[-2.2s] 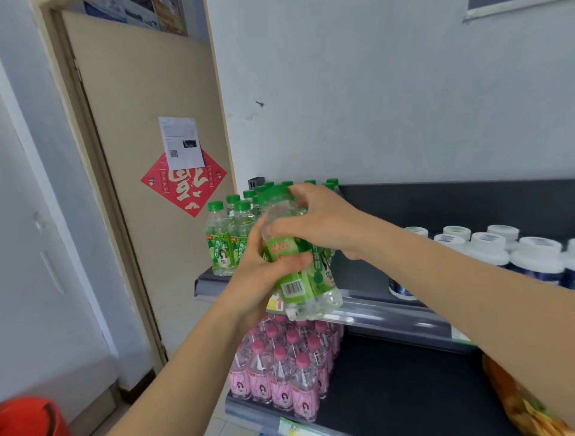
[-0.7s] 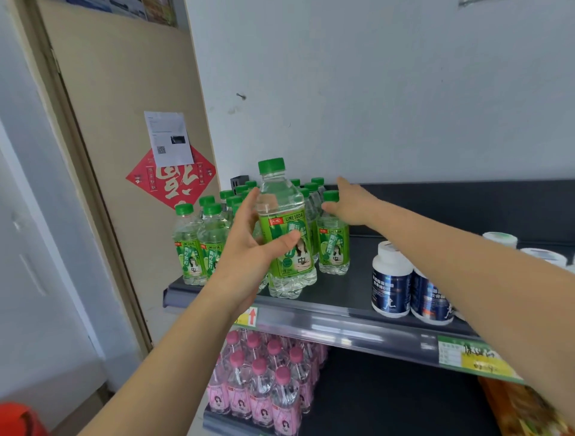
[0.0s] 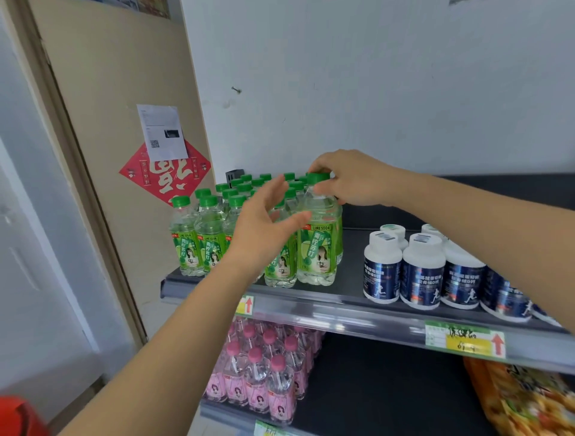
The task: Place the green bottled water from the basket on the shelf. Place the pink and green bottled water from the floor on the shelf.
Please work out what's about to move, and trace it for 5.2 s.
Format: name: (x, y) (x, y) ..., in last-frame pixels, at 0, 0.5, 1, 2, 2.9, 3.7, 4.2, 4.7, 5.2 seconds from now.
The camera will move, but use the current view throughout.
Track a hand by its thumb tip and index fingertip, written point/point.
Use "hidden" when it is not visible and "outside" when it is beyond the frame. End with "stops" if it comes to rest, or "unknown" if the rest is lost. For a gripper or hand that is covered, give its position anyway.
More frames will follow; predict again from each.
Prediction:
green-label water bottle: (318, 234) (314, 246) stops
left hand: (311, 214)/(283, 171) (322, 220)/(313, 181) (322, 204)/(324, 185) (303, 227)/(299, 205) outside outside outside outside outside
right hand: (310, 183)/(306, 173) (334, 195)/(321, 177) (320, 191)/(313, 185) (320, 197)/(305, 165) outside outside outside outside outside

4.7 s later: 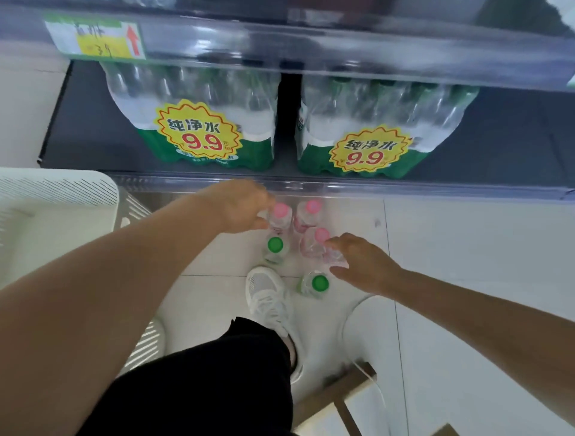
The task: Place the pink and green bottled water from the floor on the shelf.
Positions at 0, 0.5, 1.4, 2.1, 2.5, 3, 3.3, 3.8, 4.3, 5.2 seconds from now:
green-label water bottle: (314, 283) (308, 285) (227, 199) (186, 200) (82, 195) hidden hidden hidden hidden hidden
green-label water bottle: (276, 249) (276, 249) (276, 249) (263, 242) (198, 212) hidden hidden hidden hidden hidden
left hand: (273, 220)/(279, 205) (287, 243)/(286, 228) (248, 201)/(229, 175) (206, 195)/(184, 175) (109, 186)/(67, 153) unknown
right hand: (331, 266)/(322, 239) (316, 283)/(311, 275) (245, 182)/(250, 175) (267, 233)/(262, 224) (181, 182)/(175, 168) unknown

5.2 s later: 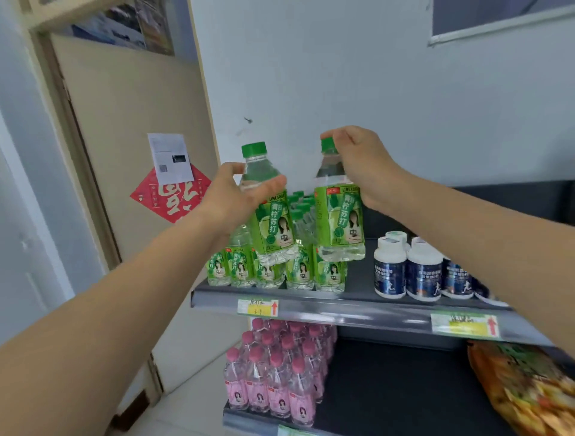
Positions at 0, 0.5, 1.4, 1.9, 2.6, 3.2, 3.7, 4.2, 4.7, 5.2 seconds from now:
green-label water bottle: (269, 205) (301, 150) (308, 160) (320, 152) (358, 152) (349, 218) (346, 223) (347, 223) (349, 221) hidden
green-label water bottle: (339, 202) (374, 172) (345, 226) (345, 229) (345, 229) (345, 229) (345, 229) (345, 229) (345, 229) hidden
left hand: (286, 176)/(251, 166) (311, 120)/(282, 120) (318, 139)/(291, 136) (334, 131)/(307, 125) (352, 180)/(332, 164) (334, 204)/(335, 202) (331, 205)/(333, 206) (340, 195)/(339, 192) (335, 199)/(323, 199) (244, 272)/(244, 272)
right hand: (340, 132)/(318, 136) (369, 126)/(361, 131) (333, 198)/(333, 201) (347, 162)/(337, 149) (348, 131)/(351, 125) (335, 199)/(344, 199) (350, 217)/(342, 200) (349, 208)/(346, 194) (353, 209)/(337, 191) (276, 265)/(259, 245)

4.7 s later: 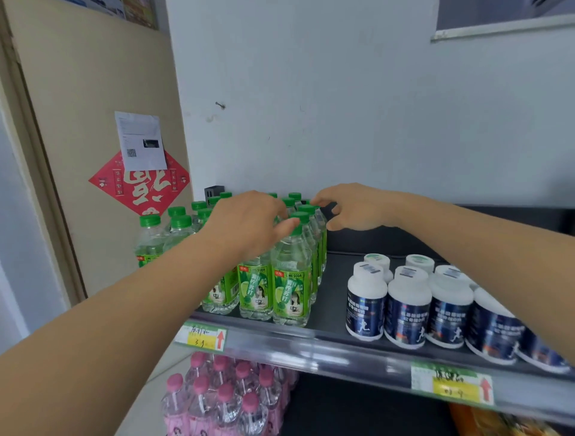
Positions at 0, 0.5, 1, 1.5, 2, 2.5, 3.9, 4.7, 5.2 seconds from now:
left hand: (303, 212)/(290, 209) (166, 305)/(171, 301) outside outside outside outside outside outside outside
right hand: (327, 224)/(310, 199) (205, 303)/(187, 271) outside outside outside outside outside outside outside

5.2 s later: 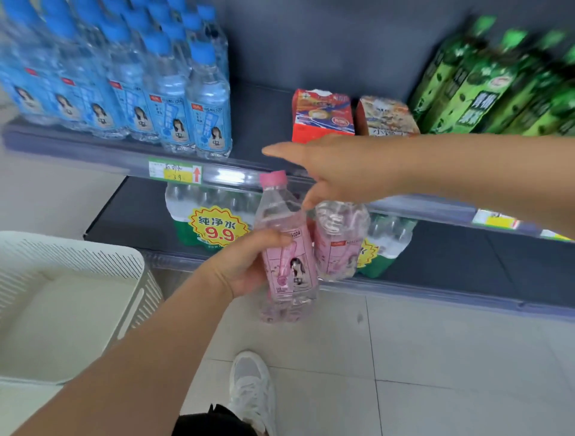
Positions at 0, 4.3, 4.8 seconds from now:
pair of pink-label water bottles: (283, 310) (277, 308) (272, 314)
right hand: (297, 203)/(264, 145) (283, 306)/(266, 284) (260, 296)/(269, 288)

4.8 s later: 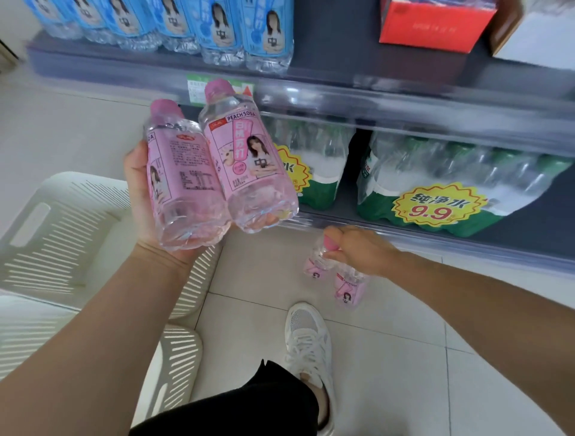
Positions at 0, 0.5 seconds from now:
pair of pink-label water bottles: (335, 273) (319, 217)
right hand: (323, 253)/(333, 245) (287, 163)/(303, 126)

